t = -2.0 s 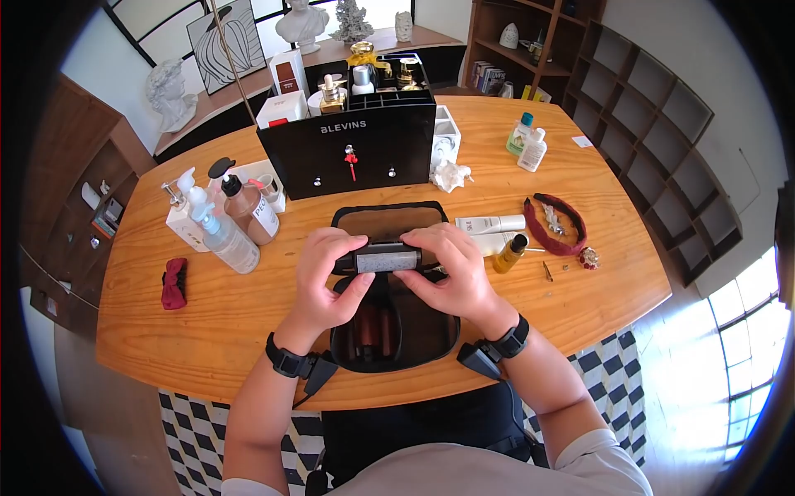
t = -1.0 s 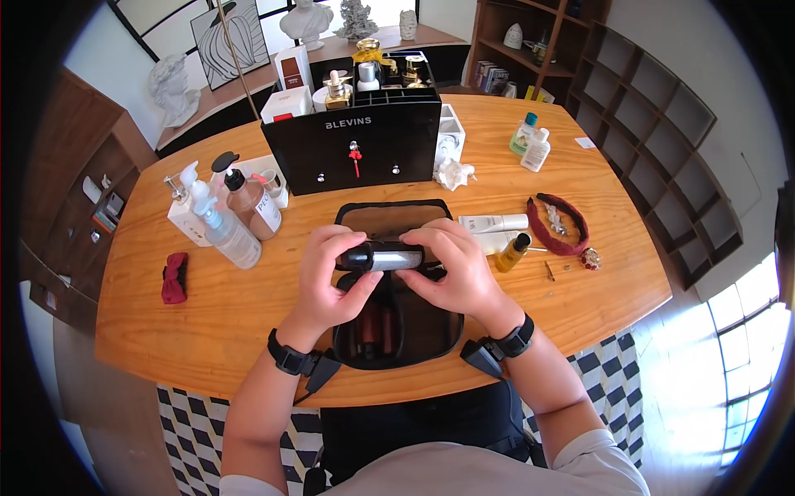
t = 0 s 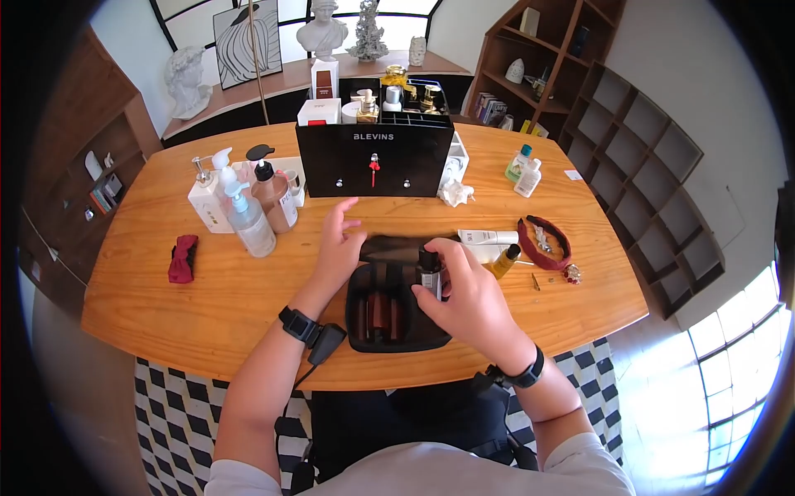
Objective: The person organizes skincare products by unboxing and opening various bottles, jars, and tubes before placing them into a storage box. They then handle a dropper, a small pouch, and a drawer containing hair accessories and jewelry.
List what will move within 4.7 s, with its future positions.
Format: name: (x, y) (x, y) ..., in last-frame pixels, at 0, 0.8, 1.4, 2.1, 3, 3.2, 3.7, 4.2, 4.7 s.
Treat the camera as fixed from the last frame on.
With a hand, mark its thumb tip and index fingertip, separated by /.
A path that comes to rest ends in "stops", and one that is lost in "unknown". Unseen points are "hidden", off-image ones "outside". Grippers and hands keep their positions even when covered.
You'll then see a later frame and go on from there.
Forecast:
small dark bottle with grey label: (430, 274) (417, 317) (417, 317) (417, 317) hidden hidden hidden hidden hidden
amber bottle with black cap: (503, 262) (495, 260) (485, 258) (436, 314) hidden hidden hidden hidden hidden
black mesh zip pouch: (395, 298) (405, 297) (405, 297) (405, 295) (403, 313) (402, 311) (388, 327) (384, 313) (384, 327)
left hand: (365, 235)/(355, 200) (357, 243)/(359, 212) (359, 229)/(356, 217) (348, 223)/(365, 204) (409, 291)/(410, 277) (409, 280)/(401, 278) (414, 275)/(408, 274) (348, 261)/(344, 268) (401, 282)/(401, 272)
right hand: (423, 288)/(434, 247) (486, 265)/(491, 249) (486, 262)/(504, 230) (472, 268)/(468, 263) (439, 272)/(438, 269) (449, 268)/(452, 264) (435, 270)/(437, 269) (432, 269)/(435, 268) (421, 277)/(425, 274)

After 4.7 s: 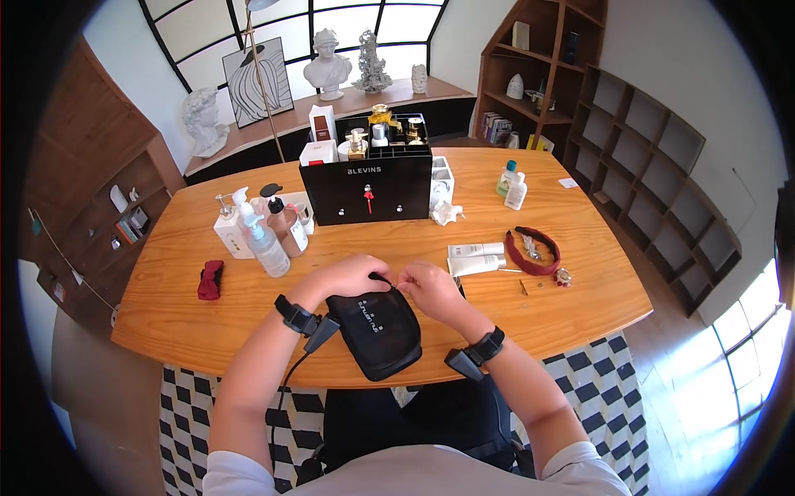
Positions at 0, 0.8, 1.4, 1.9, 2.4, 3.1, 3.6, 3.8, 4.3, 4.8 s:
black mesh zip pouch: (375, 329) (359, 331) (380, 327) (378, 322) (478, 190) (464, 178) stops
small white lotion bottle: (515, 192) (515, 192) (515, 192) (515, 192) (515, 192) (515, 192) (513, 191) (522, 180) (381, 268) (375, 263)
left hand: (387, 290)/(388, 282) (386, 289)/(383, 286) (358, 280)/(356, 284) (357, 251)/(359, 265) (362, 260)/(356, 268) (352, 258)/(346, 265) (352, 258)/(346, 265) (349, 259)/(343, 264) (363, 258)/(371, 261) (360, 253)/(376, 256)
right hand: (403, 284)/(406, 282) (401, 286)/(404, 283) (399, 283)/(409, 286) (410, 324)/(421, 334) (521, 177)/(522, 191) (487, 170)/(492, 172) (508, 192)/(516, 191) (519, 178)/(528, 181) (384, 264)/(384, 259) (376, 287)/(390, 246)

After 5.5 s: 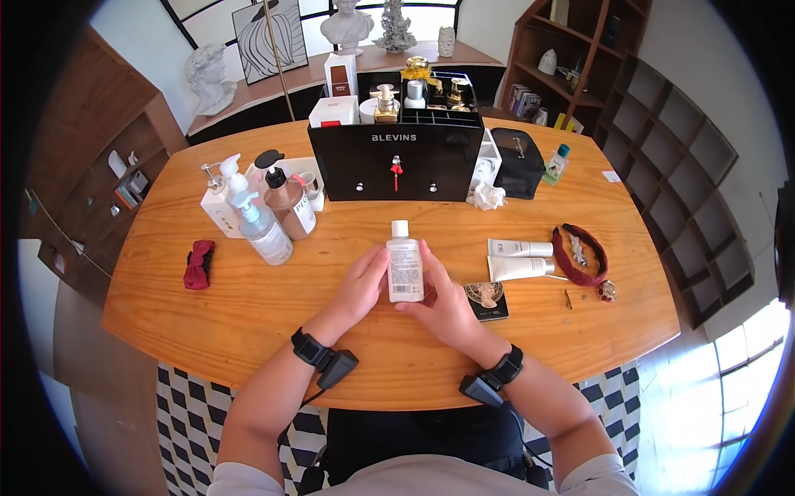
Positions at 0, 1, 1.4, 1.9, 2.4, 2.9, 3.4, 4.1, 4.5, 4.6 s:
left hand: (383, 249)/(402, 252) (386, 252)/(405, 253) (385, 250)/(402, 259) (391, 254)/(403, 265) (388, 251)/(405, 260) (390, 269)/(404, 257) (392, 276)/(404, 255) stops
right hand: (400, 307)/(426, 240) (399, 308)/(424, 246) (399, 305)/(407, 264) (403, 300)/(402, 276) stops

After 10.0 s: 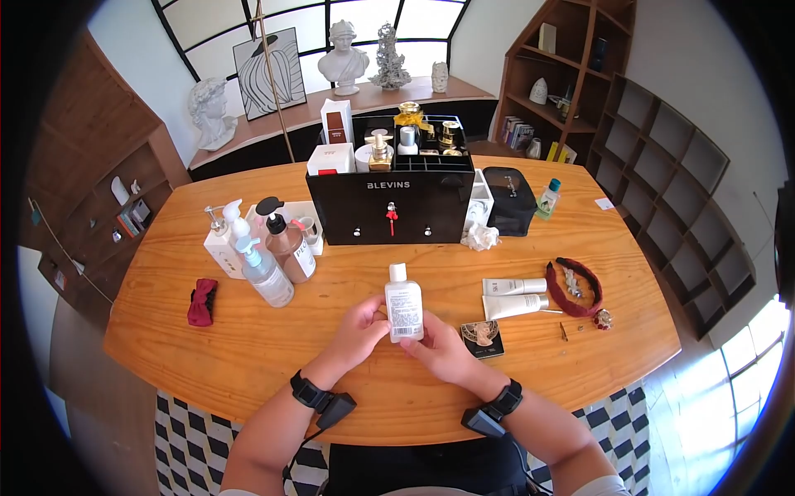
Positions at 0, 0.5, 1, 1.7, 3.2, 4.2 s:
small white lotion bottle: (404, 305) (403, 306) (403, 306) (508, 224) (477, 212) (477, 212)
small green bottle with teal cap: (547, 200) (547, 200) (547, 200) (547, 200) (576, 186) (403, 310)
left hand: (389, 323)/(402, 300) (388, 322)/(402, 300) (400, 315)/(404, 299) (401, 321)/(399, 302) (395, 317)/(395, 301) (387, 302)/(394, 304)
right hand: (402, 340)/(402, 325) (402, 342)/(400, 321) (404, 338)/(399, 322) (501, 223)/(515, 219) (570, 180)/(577, 188) (403, 336)/(409, 292)

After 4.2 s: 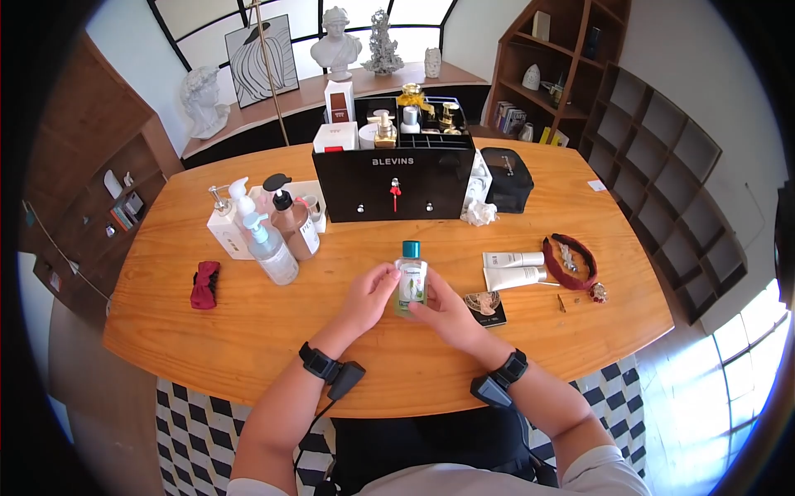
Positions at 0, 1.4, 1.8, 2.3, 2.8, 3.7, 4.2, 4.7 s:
left hand: (395, 272)/(400, 275) (397, 272)/(410, 274) (405, 275)/(413, 274) (401, 276)/(412, 273) (405, 293)/(414, 273) stops
right hand: (411, 304)/(416, 262) (435, 280)/(401, 287) (437, 280)/(409, 287) (419, 300)/(407, 282) (424, 300)/(408, 287) (419, 303)/(405, 292) (419, 301)/(406, 292) (429, 289)/(417, 281)

